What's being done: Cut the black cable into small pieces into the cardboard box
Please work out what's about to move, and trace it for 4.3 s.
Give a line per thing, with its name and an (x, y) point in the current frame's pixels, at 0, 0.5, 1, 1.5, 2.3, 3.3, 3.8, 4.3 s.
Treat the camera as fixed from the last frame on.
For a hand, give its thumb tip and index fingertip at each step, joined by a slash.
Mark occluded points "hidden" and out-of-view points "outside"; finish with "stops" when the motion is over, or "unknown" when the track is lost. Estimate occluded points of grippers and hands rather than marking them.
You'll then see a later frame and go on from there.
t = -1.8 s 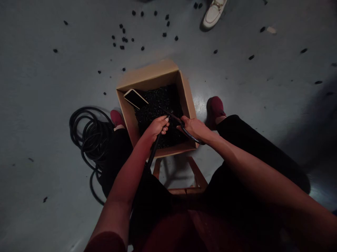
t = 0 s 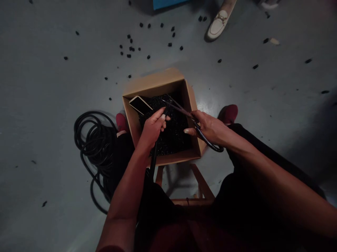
large black scissors: (191, 118) (187, 122) (188, 122) (188, 122) (185, 128) (187, 138) (193, 122) (201, 115)
long black cable: (156, 141) (157, 143) (157, 145) (157, 146) (156, 147) (155, 151) (164, 146) (178, 148)
left hand: (166, 116)/(167, 107) (170, 116)/(170, 110) (172, 117)/(171, 110) (172, 118)/(172, 111) (170, 121)/(171, 115) (170, 131)/(169, 137) (179, 135)/(183, 128) (191, 137)/(191, 126)
right hand: (184, 129)/(188, 119) (182, 132)/(186, 122) (182, 133)/(186, 124) (182, 134)/(186, 125) (180, 132)/(183, 131) (179, 140)/(183, 142) (183, 127)/(187, 124) (192, 121)/(195, 116)

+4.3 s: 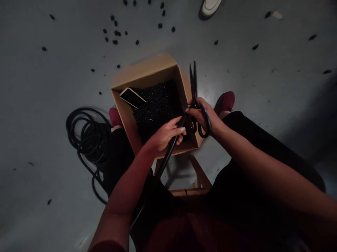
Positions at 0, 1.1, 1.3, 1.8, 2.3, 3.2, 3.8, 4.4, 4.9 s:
large black scissors: (195, 104) (182, 118) (182, 117) (183, 116) (183, 117) (183, 117) (183, 117) (182, 122) (182, 130)
long black cable: (173, 141) (146, 136) (145, 138) (145, 139) (145, 140) (145, 140) (146, 142) (145, 144) (146, 148)
left hand: (185, 129)/(186, 117) (158, 109)/(162, 107) (159, 111)/(161, 105) (159, 113)/(160, 106) (158, 112)/(161, 106) (158, 113)/(162, 107) (162, 117)/(165, 109) (162, 120)/(162, 126) (162, 127)/(161, 130)
right hand: (186, 111)/(189, 105) (175, 126)/(178, 117) (175, 126)/(178, 117) (175, 125)/(179, 117) (175, 127)/(179, 117) (175, 127)/(179, 117) (175, 125)/(179, 114) (177, 125)/(181, 125) (177, 133)/(180, 132)

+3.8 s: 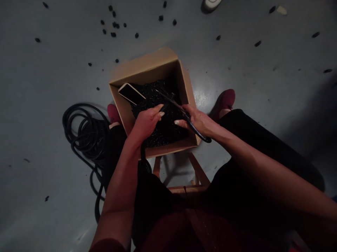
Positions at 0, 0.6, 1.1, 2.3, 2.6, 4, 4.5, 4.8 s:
large black scissors: (183, 113) (182, 119) (181, 127) (190, 118) (191, 124) (189, 127) (190, 131) (191, 127)
long black cable: (145, 139) (144, 141) (145, 145) (154, 137) (154, 140) (153, 143) (157, 146) (165, 140)
left hand: (162, 113)/(165, 106) (161, 117)/(162, 123) (162, 124)/(161, 127) (171, 111)/(173, 112) (173, 111)/(175, 112) (175, 119)/(174, 123) (175, 123)/(173, 127) (176, 126)/(179, 121)
right hand: (175, 122)/(179, 111) (177, 122)/(181, 122) (176, 130)/(179, 130) (184, 122)/(184, 122) (182, 128)/(183, 124) (183, 130)/(187, 130) (183, 132)/(187, 134) (184, 128)/(190, 131)

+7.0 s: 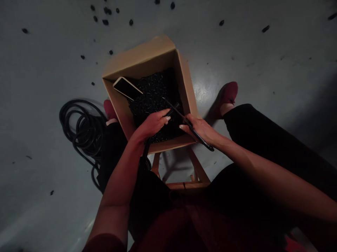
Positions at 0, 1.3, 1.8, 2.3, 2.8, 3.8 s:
large black scissors: (187, 122) (187, 127) (195, 109) (198, 103) (198, 104) (186, 118)
long black cable: (148, 141) (151, 142) (161, 142) (168, 144) (166, 133) (147, 135)
left hand: (169, 118)/(174, 115) (171, 122)/(169, 126) (178, 124)/(180, 122) (186, 130)/(184, 118) (174, 126)/(175, 126) (160, 105)/(163, 99)
right hand: (180, 126)/(185, 125) (181, 129)/(186, 129) (185, 115)/(189, 112) (187, 112)/(193, 104) (185, 111)/(192, 105) (176, 124)/(178, 117)

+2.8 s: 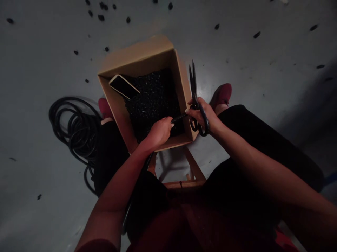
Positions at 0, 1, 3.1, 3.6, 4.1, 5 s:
large black scissors: (195, 104) (184, 117) (184, 121) stops
long black cable: (163, 132) (144, 134) (147, 138) (146, 136) (146, 138) (149, 140)
left hand: (172, 125)/(173, 125) (158, 104)/(161, 98) (164, 115)/(167, 114) (159, 108)/(163, 108) (162, 110)/(166, 106) (168, 115)/(172, 110)
right hand: (183, 111)/(190, 104) (174, 122)/(176, 116) (178, 123)/(183, 126) (178, 121)/(181, 124) (178, 123)/(182, 126) (176, 125)/(180, 122)

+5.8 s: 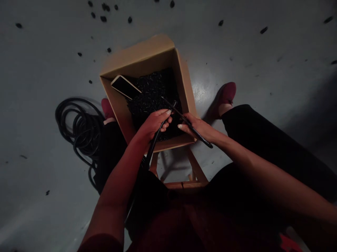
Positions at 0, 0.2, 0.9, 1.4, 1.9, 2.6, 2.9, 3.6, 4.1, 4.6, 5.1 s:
large black scissors: (186, 121) (187, 121) (188, 121) (187, 121) (186, 119) (186, 122) (186, 123) (192, 111) (193, 108) (198, 106) (189, 116)
long black cable: (154, 140) (154, 139) (152, 143) (152, 143) (163, 137) (152, 144) (154, 144) (167, 139) (166, 144) (164, 143) (147, 136)
left hand: (173, 111)/(173, 116) (173, 112)/(173, 116) (171, 114)/(172, 120) (172, 114)/(172, 120) (173, 110)/(175, 116) (170, 115)/(172, 117) (170, 114)/(170, 122) (179, 118)/(181, 118) (189, 129)/(188, 131) (182, 129)/(182, 127) (161, 107)/(165, 101)
right hand: (177, 126)/(181, 122) (178, 128)/(181, 123) (178, 127)/(182, 122) (180, 124)/(185, 124) (181, 124)/(185, 122) (180, 126)/(185, 125) (180, 125)/(186, 125) (184, 118)/(187, 115) (183, 120)/(185, 112) (188, 117)/(191, 108) (181, 120)/(183, 115)

